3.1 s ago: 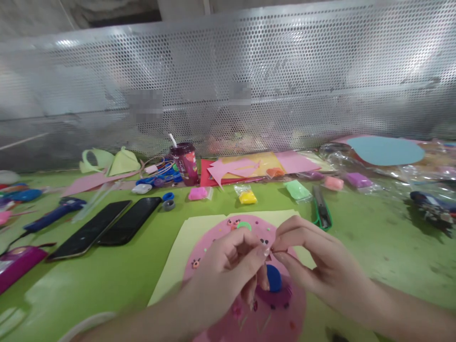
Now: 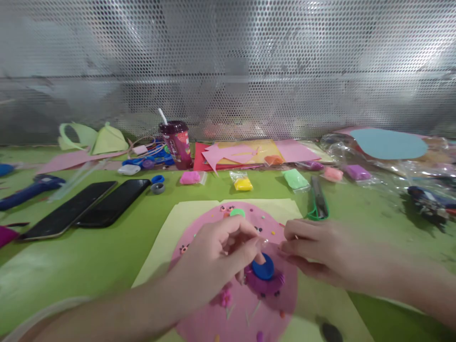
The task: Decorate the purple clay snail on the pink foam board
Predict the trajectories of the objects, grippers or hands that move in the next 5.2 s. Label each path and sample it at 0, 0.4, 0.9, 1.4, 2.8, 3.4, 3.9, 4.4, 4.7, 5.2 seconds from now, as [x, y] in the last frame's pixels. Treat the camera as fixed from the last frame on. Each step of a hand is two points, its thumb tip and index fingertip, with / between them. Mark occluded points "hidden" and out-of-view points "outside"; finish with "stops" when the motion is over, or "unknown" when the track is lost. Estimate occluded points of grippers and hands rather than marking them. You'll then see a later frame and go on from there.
left hand: [259, 242]/[257, 252] [261, 243]/[260, 253] [267, 247]/[263, 258] [262, 235]/[259, 248] [271, 248]/[263, 248] [274, 248]/[269, 245] [274, 253]/[270, 241] [274, 253]/[272, 237] stops

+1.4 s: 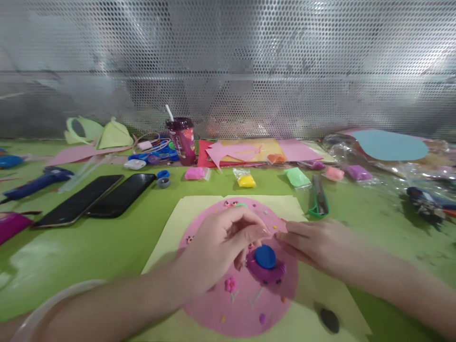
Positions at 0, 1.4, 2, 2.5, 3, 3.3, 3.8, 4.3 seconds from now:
left hand: [266, 226]/[263, 239] [275, 239]/[266, 239] [277, 238]/[272, 236] [277, 243]/[274, 233] [278, 243]/[275, 229] [274, 239]/[271, 227] [275, 242]/[274, 229] [270, 240]/[281, 233]
right hand: [285, 241]/[282, 243] [291, 244]/[279, 246] [291, 243]/[275, 246] [286, 239]/[278, 249] [284, 238]/[276, 246] [285, 239]/[271, 243] [288, 239]/[277, 243] [288, 238]/[285, 245]

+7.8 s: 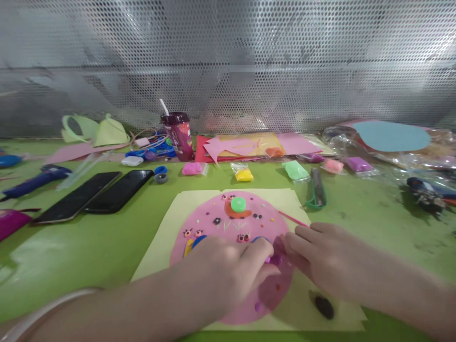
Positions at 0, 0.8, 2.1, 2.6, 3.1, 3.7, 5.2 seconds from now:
pink sculpting tool: [295, 220] [295, 220] [295, 220] [295, 220] [303, 222] [291, 213] [283, 227]
right hand: [290, 252]/[289, 254] [289, 262]/[285, 275] [278, 251]/[280, 265] [291, 211]/[297, 206] [293, 217]/[290, 209] [288, 210]/[282, 206] [284, 234]/[279, 234]

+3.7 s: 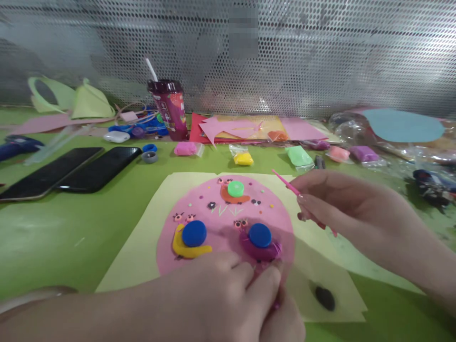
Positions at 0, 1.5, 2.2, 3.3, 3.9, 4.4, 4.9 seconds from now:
pink sculpting tool: [304, 199] [292, 215] [290, 216] [295, 224] [296, 225] [295, 226] [294, 230]
left hand: [252, 304]/[277, 297] [254, 300]/[275, 299] [256, 301]/[277, 298] [257, 287]/[270, 288] [269, 264]/[266, 265] outside outside
right hand: [298, 197]/[289, 192] [289, 223]/[284, 223] [288, 225]/[282, 224] [294, 228]/[286, 233] [295, 232]/[287, 236] stops

